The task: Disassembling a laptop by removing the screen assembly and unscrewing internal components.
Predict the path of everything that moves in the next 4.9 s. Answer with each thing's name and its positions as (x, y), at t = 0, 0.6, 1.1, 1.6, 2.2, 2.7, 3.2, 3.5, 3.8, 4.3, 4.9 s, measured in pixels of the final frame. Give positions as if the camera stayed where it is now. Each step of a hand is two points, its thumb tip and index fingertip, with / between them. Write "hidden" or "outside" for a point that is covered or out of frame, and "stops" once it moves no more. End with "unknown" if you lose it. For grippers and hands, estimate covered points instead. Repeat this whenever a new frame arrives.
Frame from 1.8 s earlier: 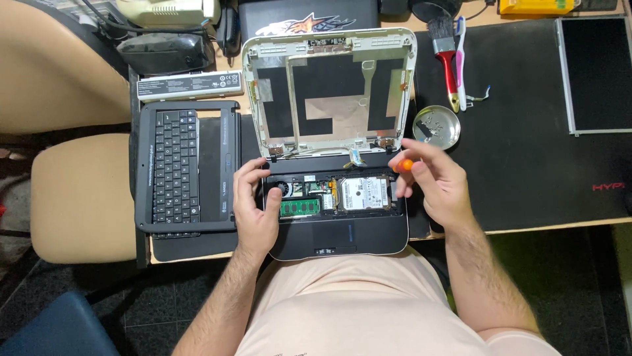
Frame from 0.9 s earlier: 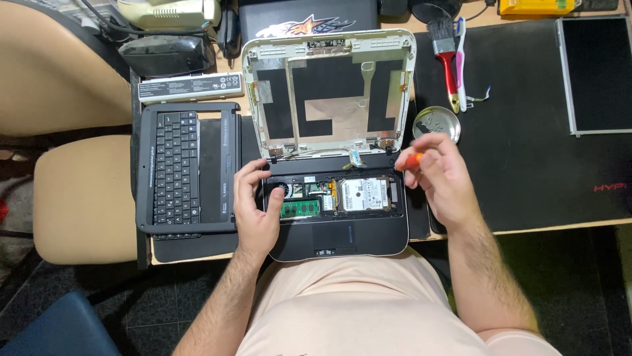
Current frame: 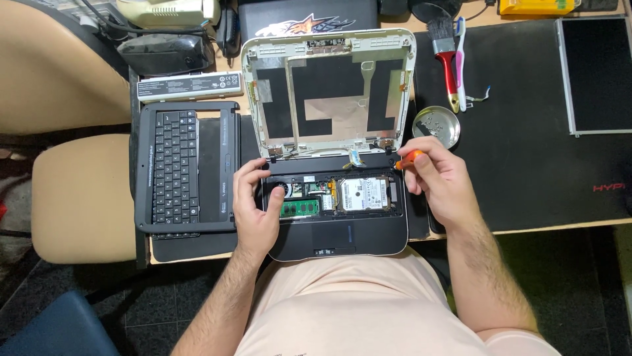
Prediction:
orange-handled screwdriver: (408, 160) (410, 162) (409, 157) (412, 160) (421, 156) (488, 128) (490, 129) (363, 158) (289, 150) (272, 159) (264, 169)
left hand: (278, 186)/(267, 174) (278, 186)/(267, 174) (279, 185)/(268, 174) (279, 186)/(268, 175) (279, 186)/(268, 174) (279, 186)/(268, 175) (274, 187)/(269, 175) (273, 197)/(262, 182) (277, 203)/(271, 189) (280, 203)/(273, 192) (282, 202)/(274, 191)
right hand: (420, 150)/(404, 151) (417, 153)/(410, 152) (424, 148)/(406, 148) (411, 154)/(413, 150) (437, 151)/(423, 141) (462, 120)/(476, 111) (467, 123)/(466, 122) (347, 166)/(351, 142) (288, 161)/(282, 131) (269, 167)/(259, 147) (253, 182)/(250, 160)

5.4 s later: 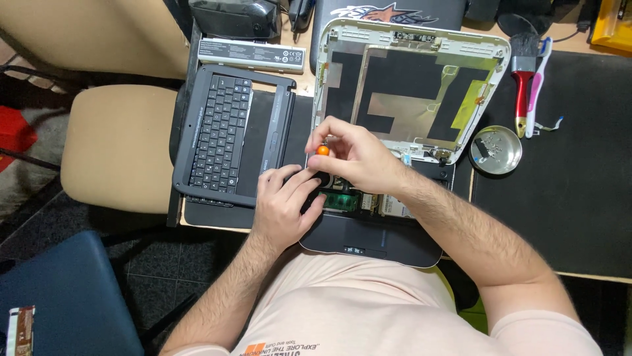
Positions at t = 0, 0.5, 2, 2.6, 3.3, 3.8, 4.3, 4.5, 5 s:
orange-handled screwdriver: (323, 150) (315, 148) (546, 143) (581, 149) (416, 172) (377, 171) (372, 172) (369, 178) (365, 181)
right hand: (309, 163)/(311, 151) (313, 150)/(302, 148) (530, 139)/(540, 135) (563, 141)/(562, 142) (397, 178)/(423, 145) (370, 174)/(370, 152) (366, 175)/(365, 156) (362, 180)/(360, 164) (353, 187)/(357, 178)

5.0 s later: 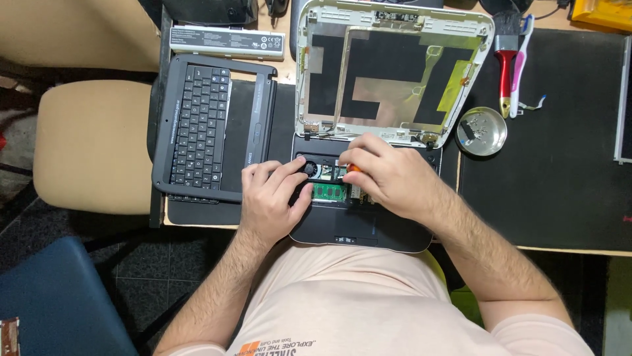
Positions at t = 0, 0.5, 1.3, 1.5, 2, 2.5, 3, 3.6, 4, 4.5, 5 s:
orange-handled screwdriver: (354, 169) (359, 171) (360, 166) (360, 167) (370, 197) (369, 196) (390, 196) (395, 227) (398, 208) (398, 207) (400, 218)
left hand: (311, 181)/(305, 177) (312, 182)/(306, 178) (312, 182)/(306, 179) (312, 182)/(306, 178) (312, 182)/(306, 178) (312, 181)/(306, 178) (318, 187)/(313, 181) (354, 208)/(358, 213) (355, 199)/(359, 202) (356, 203)/(359, 207) (356, 215)/(357, 220)
right hand: (341, 176)/(345, 166) (348, 179)/(344, 162) (361, 175)/(352, 162) (360, 177)/(352, 162) (361, 175)/(358, 176) (353, 173)/(358, 176) (362, 177)/(377, 181) (361, 209)/(377, 209) (367, 215)/(378, 204) (367, 211)/(379, 203) (368, 226)/(376, 216)

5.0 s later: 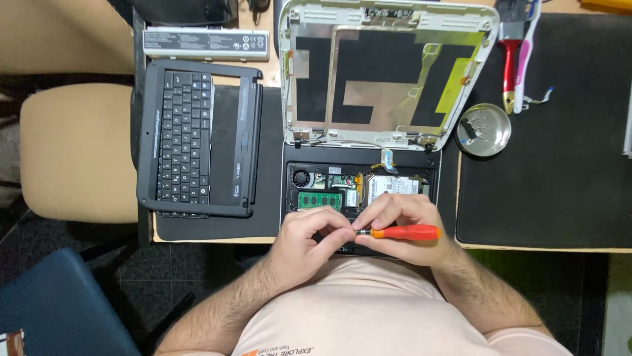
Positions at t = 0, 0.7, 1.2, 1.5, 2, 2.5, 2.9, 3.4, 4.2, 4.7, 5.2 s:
orange-handled screwdriver: (397, 232) (409, 232) (471, 193) (486, 203) (457, 211) (456, 210) (447, 220) (442, 215) (447, 214) stops
left hand: (351, 228)/(352, 233) (355, 230)/(358, 230) (343, 218)/(340, 206) (309, 200)/(302, 205) stops
right hand: (363, 241)/(371, 231) (379, 229)/(386, 209) (453, 201)/(464, 185) (471, 201)/(491, 186) (434, 209)/(464, 190) (433, 209)/(461, 191) (433, 212)/(436, 199) (444, 225)/(438, 195) (466, 210)/(448, 209) (464, 212)/(442, 199) (463, 211)/(449, 204)

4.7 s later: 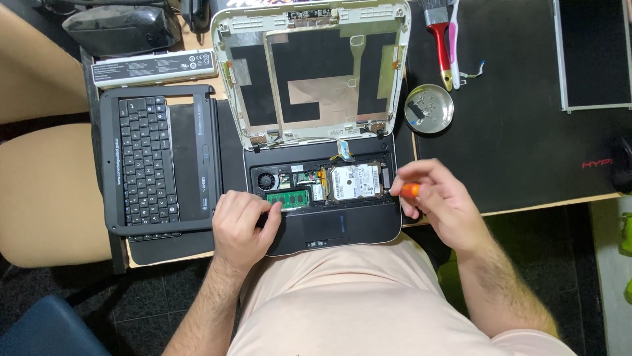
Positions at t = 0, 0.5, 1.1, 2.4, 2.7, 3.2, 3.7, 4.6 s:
orange-handled screwdriver: (408, 190) (408, 189) (410, 189) (487, 100) (480, 101) (406, 164) (373, 199) (379, 188)
left hand: (278, 200)/(270, 212) (279, 200)/(270, 212) (279, 200)/(270, 212) (277, 199)/(268, 212) (278, 199)/(268, 213) (322, 208)/(321, 203) (333, 201)/(332, 196) (328, 201)/(328, 197)
right hand: (419, 186)/(400, 179) (419, 186)/(408, 182) (413, 190)/(407, 172) (466, 95)/(467, 96) (462, 96)/(461, 98) (384, 173)/(378, 172) (347, 204)/(344, 198) (360, 196)/(372, 183)

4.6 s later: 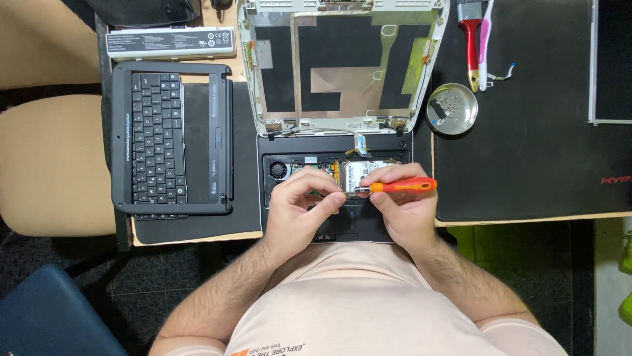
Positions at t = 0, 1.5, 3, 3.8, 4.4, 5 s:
orange-handled screwdriver: (395, 186) (438, 155) (419, 155) stops
left hand: (341, 194)/(341, 191) (317, 194)/(314, 179) (286, 188)/(285, 196) stops
right hand: (374, 192)/(387, 179) (427, 157)/(453, 135) (432, 156)/(427, 139) (443, 147)/(420, 140) (428, 153)/(428, 144) (434, 151)/(425, 139)

